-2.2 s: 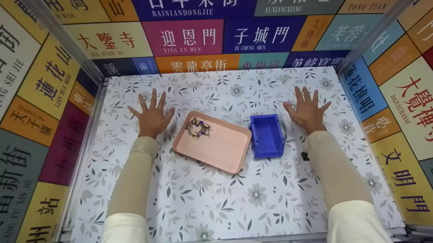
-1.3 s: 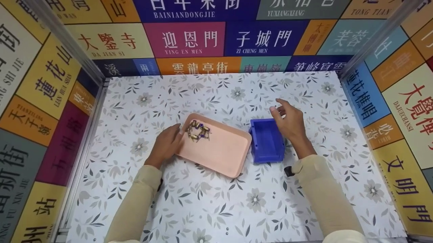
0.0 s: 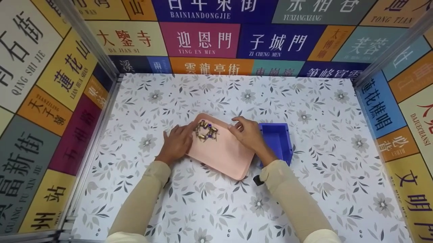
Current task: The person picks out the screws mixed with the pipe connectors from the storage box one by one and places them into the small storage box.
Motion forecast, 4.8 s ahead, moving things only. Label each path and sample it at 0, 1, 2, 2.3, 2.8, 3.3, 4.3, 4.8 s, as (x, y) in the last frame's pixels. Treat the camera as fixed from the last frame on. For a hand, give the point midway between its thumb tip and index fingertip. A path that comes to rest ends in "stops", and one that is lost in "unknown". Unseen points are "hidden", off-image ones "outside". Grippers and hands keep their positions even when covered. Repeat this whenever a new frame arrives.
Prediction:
small metal screw: hidden hidden hidden hidden hidden (214, 131) (238, 114) (261, 114)
right hand: (234, 120) (219, 128) (219, 132) (219, 132) (219, 132) (221, 128) (243, 115) (265, 115)

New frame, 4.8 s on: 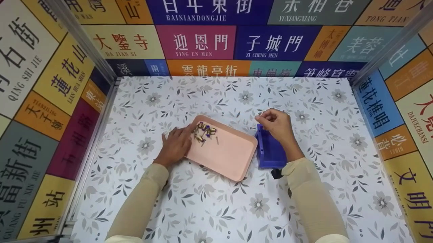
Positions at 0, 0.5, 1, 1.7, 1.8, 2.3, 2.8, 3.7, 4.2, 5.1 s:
small metal screw: (258, 115) (272, 120) (273, 122) (274, 123) (274, 122) hidden hidden hidden hidden hidden
right hand: (262, 116) (276, 120) (278, 122) (278, 122) (278, 122) (278, 122) (278, 122) (253, 121) (242, 122) (227, 125)

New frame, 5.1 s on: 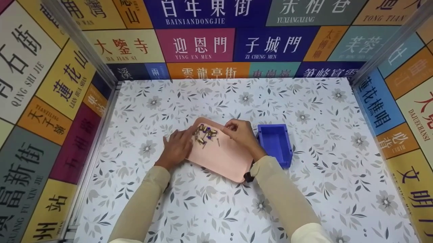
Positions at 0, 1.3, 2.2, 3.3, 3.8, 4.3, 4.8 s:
small metal screw: hidden hidden hidden hidden (212, 136) (211, 128) (226, 115)
right hand: (228, 126) (216, 131) (215, 135) (218, 137) (217, 134) (218, 126) (234, 114)

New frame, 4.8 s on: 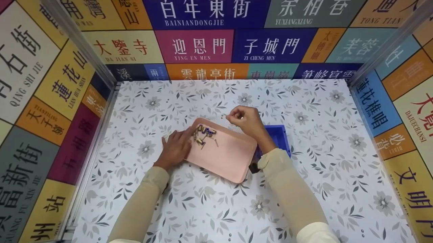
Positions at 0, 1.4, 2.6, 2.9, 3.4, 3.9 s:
small metal screw: (225, 115) (271, 124) hidden hidden hidden hidden
right hand: (232, 115) (276, 123) (275, 124) (274, 123) (261, 121) (238, 121)

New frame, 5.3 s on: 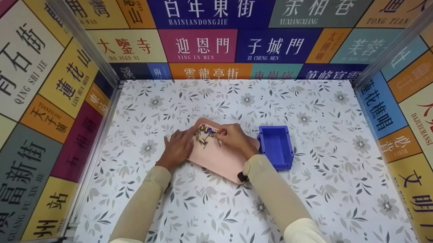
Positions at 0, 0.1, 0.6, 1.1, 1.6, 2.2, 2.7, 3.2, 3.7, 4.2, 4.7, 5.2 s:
small metal screw: (219, 143) (219, 143) (219, 143) (216, 143) (215, 140) (215, 133) (225, 126) (238, 118) (251, 117) (264, 118) (271, 120) (272, 122)
right hand: (220, 132) (220, 133) (219, 136) (220, 137) (220, 137) (220, 130) (229, 125) (242, 119) (255, 117) (268, 118) (275, 121) (276, 122)

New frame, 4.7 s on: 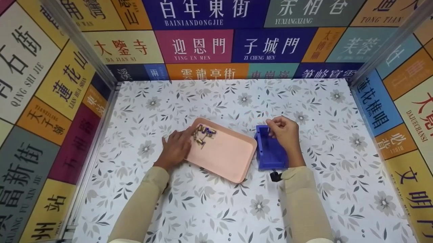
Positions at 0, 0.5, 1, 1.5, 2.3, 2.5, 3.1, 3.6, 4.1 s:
right hand: (272, 120) (273, 121) (273, 120) (269, 121) (244, 120) (236, 120) (218, 123) (209, 131) (206, 132)

